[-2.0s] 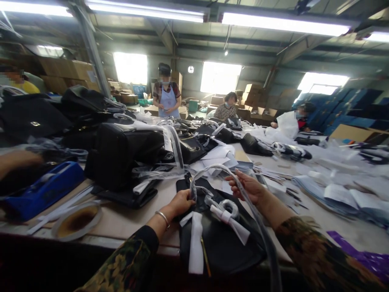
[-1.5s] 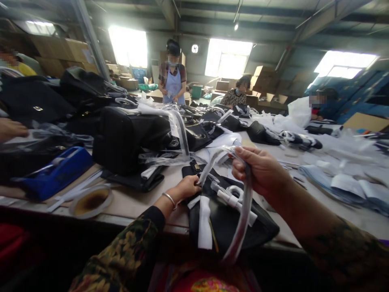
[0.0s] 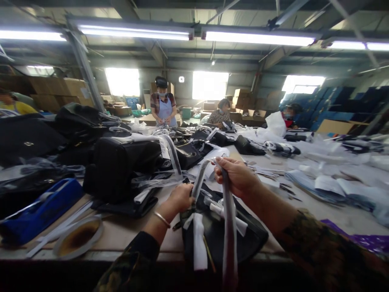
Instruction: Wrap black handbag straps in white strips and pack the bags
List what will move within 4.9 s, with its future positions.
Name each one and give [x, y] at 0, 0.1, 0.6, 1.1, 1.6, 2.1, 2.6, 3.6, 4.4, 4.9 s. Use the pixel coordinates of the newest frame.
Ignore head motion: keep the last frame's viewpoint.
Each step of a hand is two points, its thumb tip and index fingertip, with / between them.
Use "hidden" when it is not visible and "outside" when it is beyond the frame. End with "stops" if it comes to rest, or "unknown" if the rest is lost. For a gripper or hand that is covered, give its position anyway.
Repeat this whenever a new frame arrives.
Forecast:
flat black handbag: [220, 227] [233, 217] stops
plastic-sleeved black handbag strap: [226, 178] [220, 181] [204, 189] [203, 203] [194, 203] [199, 205] [194, 199] [192, 209] [187, 212] [188, 212]
left hand: [197, 198]/[198, 193] [205, 181]/[205, 184] [214, 187]/[213, 199] [228, 247]/[232, 263] [197, 188]/[195, 192] [207, 208]/[204, 218] [202, 210]/[205, 213] [196, 225]/[194, 230] [197, 248]/[202, 255] [202, 244]/[207, 243]
right hand: [213, 157]/[217, 164] [209, 156]/[212, 164] [196, 165]/[196, 168] [198, 160]/[197, 167] [207, 238]/[209, 248] [205, 226]/[204, 234] [209, 207]/[202, 230] [198, 239]/[198, 241] [198, 243]/[194, 242] [196, 241]/[200, 249]

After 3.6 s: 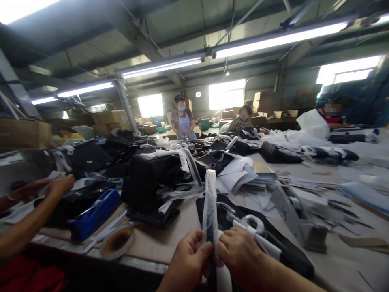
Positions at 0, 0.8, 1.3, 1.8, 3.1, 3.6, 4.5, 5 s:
left hand: [214, 241]/[214, 247] [216, 266]/[223, 275] [222, 263]/[229, 263] [210, 261]/[222, 263] [223, 257]/[226, 269] [214, 247]/[219, 264] [216, 252]/[220, 258] [225, 270]/[230, 268]
right hand: [220, 257]/[220, 260] [218, 262]/[215, 260] [216, 259]/[222, 269] [216, 260]/[228, 273] [215, 255]/[220, 265] [217, 262]/[223, 278] [216, 252]/[217, 272] [216, 257]/[218, 269]

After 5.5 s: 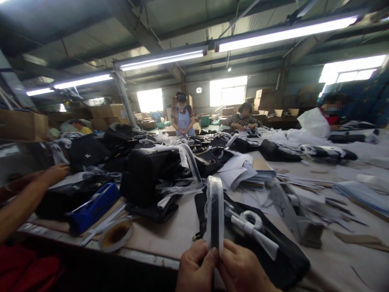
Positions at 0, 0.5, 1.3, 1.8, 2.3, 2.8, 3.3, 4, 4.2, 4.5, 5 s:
plastic-sleeved black handbag strap: [215, 221] [213, 222] [210, 223] [207, 226] [204, 243] [206, 242] [202, 241] [205, 249] [205, 252] [201, 243] [197, 234]
left hand: [219, 247]/[221, 255] [214, 249]/[219, 256] [213, 240]/[215, 253] [207, 241]/[206, 253] [206, 248]/[209, 265] [200, 238]/[209, 254] [210, 243]/[215, 248] [209, 246]/[213, 265] [206, 246]/[214, 256] [194, 240]/[206, 241] [194, 232]/[199, 217]
right hand: [214, 261]/[214, 265] [214, 243]/[216, 262] [208, 254]/[208, 264] [215, 262]/[212, 259] [204, 252]/[194, 237] [210, 237]/[210, 240] [203, 252]/[206, 238] [207, 249]/[204, 249] [209, 244]/[199, 227] [208, 249]/[199, 219] [202, 231]/[196, 223]

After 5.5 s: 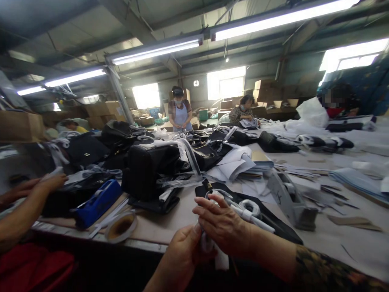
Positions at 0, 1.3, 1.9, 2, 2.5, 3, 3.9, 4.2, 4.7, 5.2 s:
plastic-sleeved black handbag strap: [205, 235] [206, 216] [211, 204] [211, 204] [208, 206] [210, 206] [210, 210] [214, 210] [216, 210] [215, 228]
left hand: [202, 223]/[212, 231] [205, 225]/[212, 217] [214, 206]/[214, 221] [213, 206]/[214, 220] [210, 211]/[209, 224] [208, 201]/[205, 215] [214, 217]/[216, 217] [210, 216]/[212, 219] [224, 241]/[216, 249] [228, 267]/[222, 262]
right hand: [207, 229]/[197, 223] [207, 208]/[215, 225] [215, 220]/[215, 227] [217, 221]/[213, 225] [211, 201]/[221, 219] [210, 213]/[218, 221] [205, 206]/[216, 218] [210, 201]/[221, 209] [216, 197]/[222, 206] [216, 221]/[229, 235]

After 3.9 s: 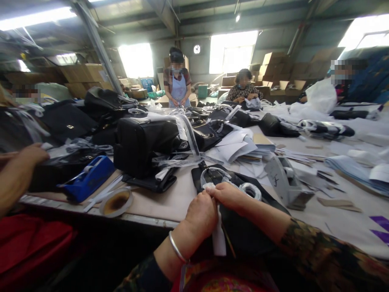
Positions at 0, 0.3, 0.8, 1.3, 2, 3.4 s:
plastic-sleeved black handbag strap: [210, 191] [214, 193] [216, 192] [215, 210] [221, 209] [210, 219]
white foam strip: [219, 234] [219, 234] [220, 235] [223, 241] [220, 235] [220, 241]
left hand: [213, 198]/[214, 198] [210, 198]/[211, 201] [222, 221]/[213, 227] [228, 247]/[221, 241] [218, 251]/[219, 257] [224, 245]/[226, 251]
right hand: [205, 188]/[216, 200] [210, 183]/[221, 192] [217, 180]/[223, 188] [218, 205]/[228, 217] [221, 218]/[229, 226] [219, 242]/[224, 249]

